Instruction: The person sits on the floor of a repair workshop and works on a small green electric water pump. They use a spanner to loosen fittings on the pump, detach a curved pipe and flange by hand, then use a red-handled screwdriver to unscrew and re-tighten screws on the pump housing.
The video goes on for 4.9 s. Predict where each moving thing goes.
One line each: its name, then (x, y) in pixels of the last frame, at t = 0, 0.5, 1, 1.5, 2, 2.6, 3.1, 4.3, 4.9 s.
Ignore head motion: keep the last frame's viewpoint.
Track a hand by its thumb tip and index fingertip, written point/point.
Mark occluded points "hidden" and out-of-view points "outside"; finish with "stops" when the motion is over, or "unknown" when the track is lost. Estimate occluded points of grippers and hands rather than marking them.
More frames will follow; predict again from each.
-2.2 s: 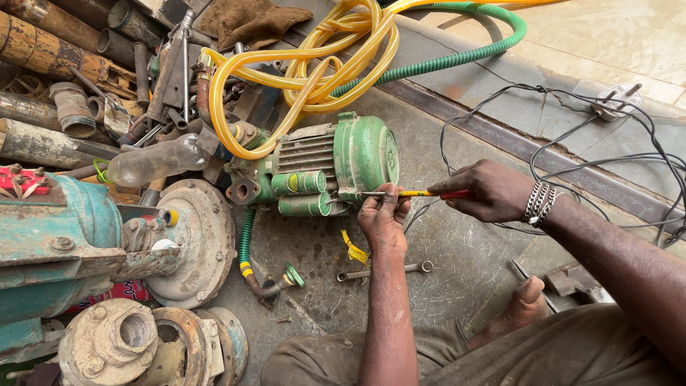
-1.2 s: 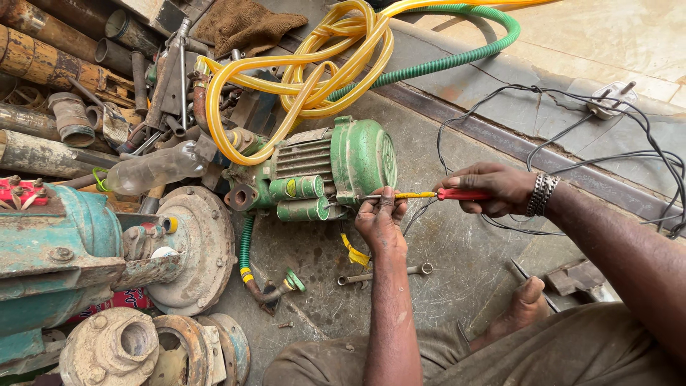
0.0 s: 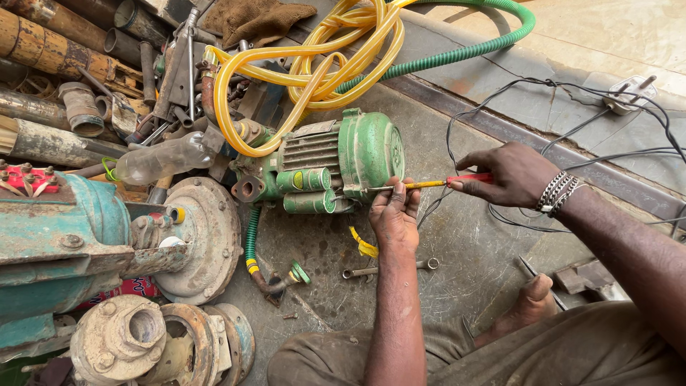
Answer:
red-handled screwdriver with yellow shaft: (433, 183) (439, 175) (446, 155) (455, 139) (466, 170) (443, 193) (440, 190) stops
left hand: (400, 183)/(398, 178) (375, 197)/(367, 188) (392, 196)/(389, 193) (328, 288)/(323, 284) (420, 207)/(423, 202) (406, 186)/(405, 184) (406, 185)/(402, 182) (403, 192)/(395, 188) (403, 191)/(394, 191)
right hand: (458, 191)/(462, 175) (469, 171)/(482, 165) (478, 159)/(497, 151) (481, 156)/(499, 145) (492, 176)/(488, 164) (451, 197)/(458, 195) (445, 193)/(452, 193) (445, 196)/(443, 207) (448, 201)/(458, 191)

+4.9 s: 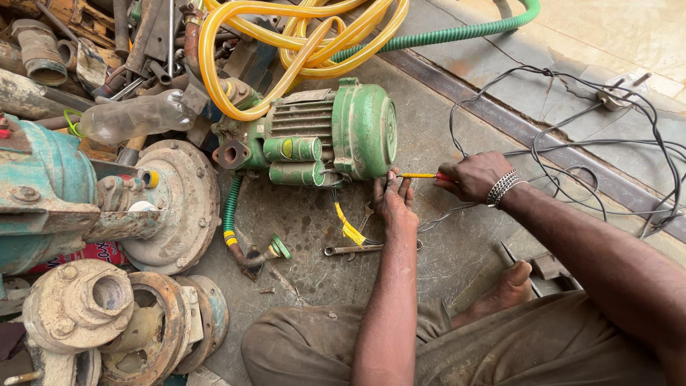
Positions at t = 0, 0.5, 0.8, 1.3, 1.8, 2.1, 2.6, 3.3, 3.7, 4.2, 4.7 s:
left hand: (390, 172)/(381, 172) (391, 172)/(380, 169) (401, 169)/(392, 167) (400, 172)/(396, 169) (405, 167)/(404, 169) (405, 169)/(402, 169) (406, 167)/(403, 166) (404, 167)/(403, 167) (399, 166)/(399, 165) stops
right hand: (435, 185)/(446, 175) (438, 172)/(435, 186) (442, 175)/(436, 164) (440, 171)/(437, 184) (437, 176)/(432, 166) (432, 177)/(427, 178) (440, 167)/(435, 176) (439, 170)/(433, 178) (444, 170)/(426, 158) (438, 174)/(431, 166) (439, 171)/(437, 182)

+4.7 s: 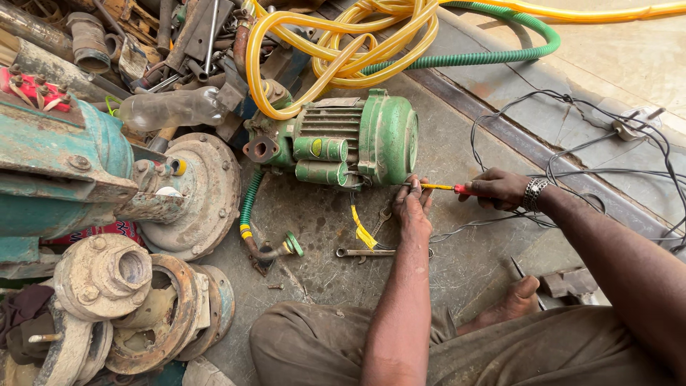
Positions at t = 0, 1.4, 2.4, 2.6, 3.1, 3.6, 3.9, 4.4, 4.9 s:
right hand: (455, 186)/(451, 196) (474, 184)/(473, 194) (476, 189)/(478, 180) (474, 189)/(476, 180) (474, 187)/(474, 179) (473, 190)/(475, 179) (471, 191)/(474, 180) (467, 189)/(470, 182) (463, 187)/(466, 178)

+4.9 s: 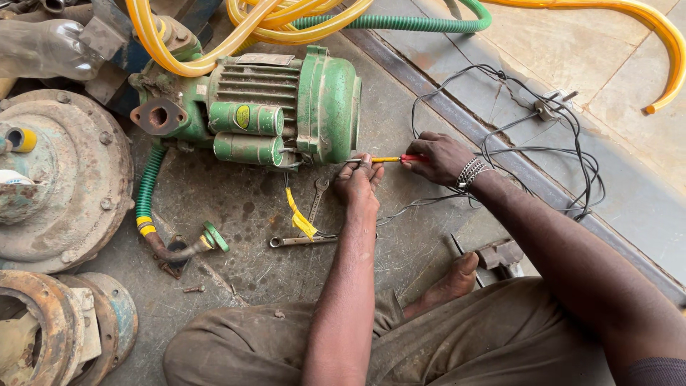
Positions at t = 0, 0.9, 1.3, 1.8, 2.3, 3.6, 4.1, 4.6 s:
red-handled screwdriver with yellow shaft: (390, 159) (389, 159) (389, 161) (387, 161) (386, 163) (384, 155) (404, 146) (397, 150)
left hand: (368, 153)/(367, 152) (363, 156)/(355, 150) (364, 153)/(361, 152) (362, 150)/(360, 151) (358, 154)/(351, 147) (323, 162)/(337, 151) stops
right hand: (402, 164)/(405, 154) (416, 157)/(406, 152) (413, 168)/(409, 152) (404, 167)/(409, 158) (410, 164)/(404, 161) (403, 160)/(401, 144) (424, 154)/(428, 140) (412, 156)/(418, 148)

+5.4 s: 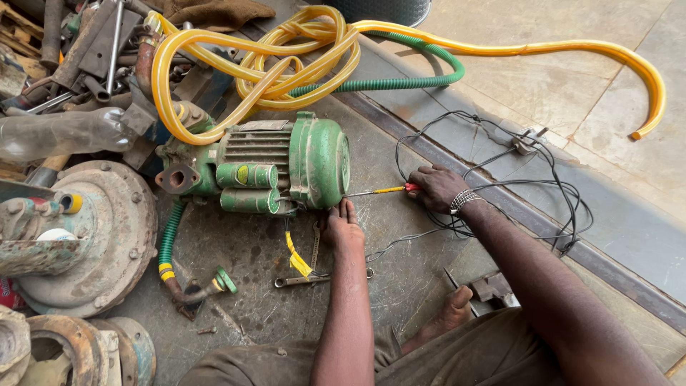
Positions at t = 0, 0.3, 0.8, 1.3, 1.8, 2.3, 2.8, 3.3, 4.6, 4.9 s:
red-handled screwdriver with yellow shaft: (392, 190) (393, 188) (392, 187) (393, 187) (397, 183) (393, 108) (321, 93) (342, 117) (361, 180) (361, 175)
small green electric water pump: (257, 162) (257, 162) (257, 162) (257, 162) (257, 162) (258, 166) (262, 165) (262, 177) stops
left hand: (330, 202)/(328, 197) (350, 225)/(350, 223) (278, 254)/(281, 249) (284, 268)/(283, 260) (235, 251)/(221, 239) (270, 137)/(260, 140) (277, 163)/(271, 169) (259, 181)/(251, 176) (345, 168)/(298, 139) (345, 169)/(299, 140)
right hand: (403, 193)/(410, 185) (407, 193)/(413, 185) (408, 193)/(413, 183) (409, 192)/(414, 182) (414, 190)/(420, 178) (363, 124)/(356, 117) (311, 114)/(320, 119) (341, 142)/(358, 151) (374, 193)/(370, 188) (379, 191)/(375, 183)

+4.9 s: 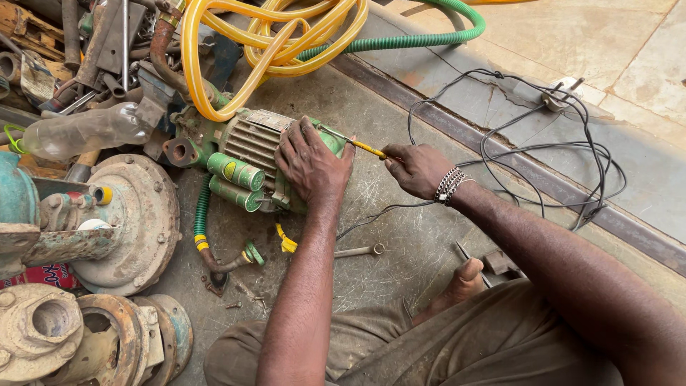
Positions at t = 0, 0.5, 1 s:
right hand: (388, 165)/(385, 156) (397, 151)/(380, 138) (399, 164)/(385, 159)

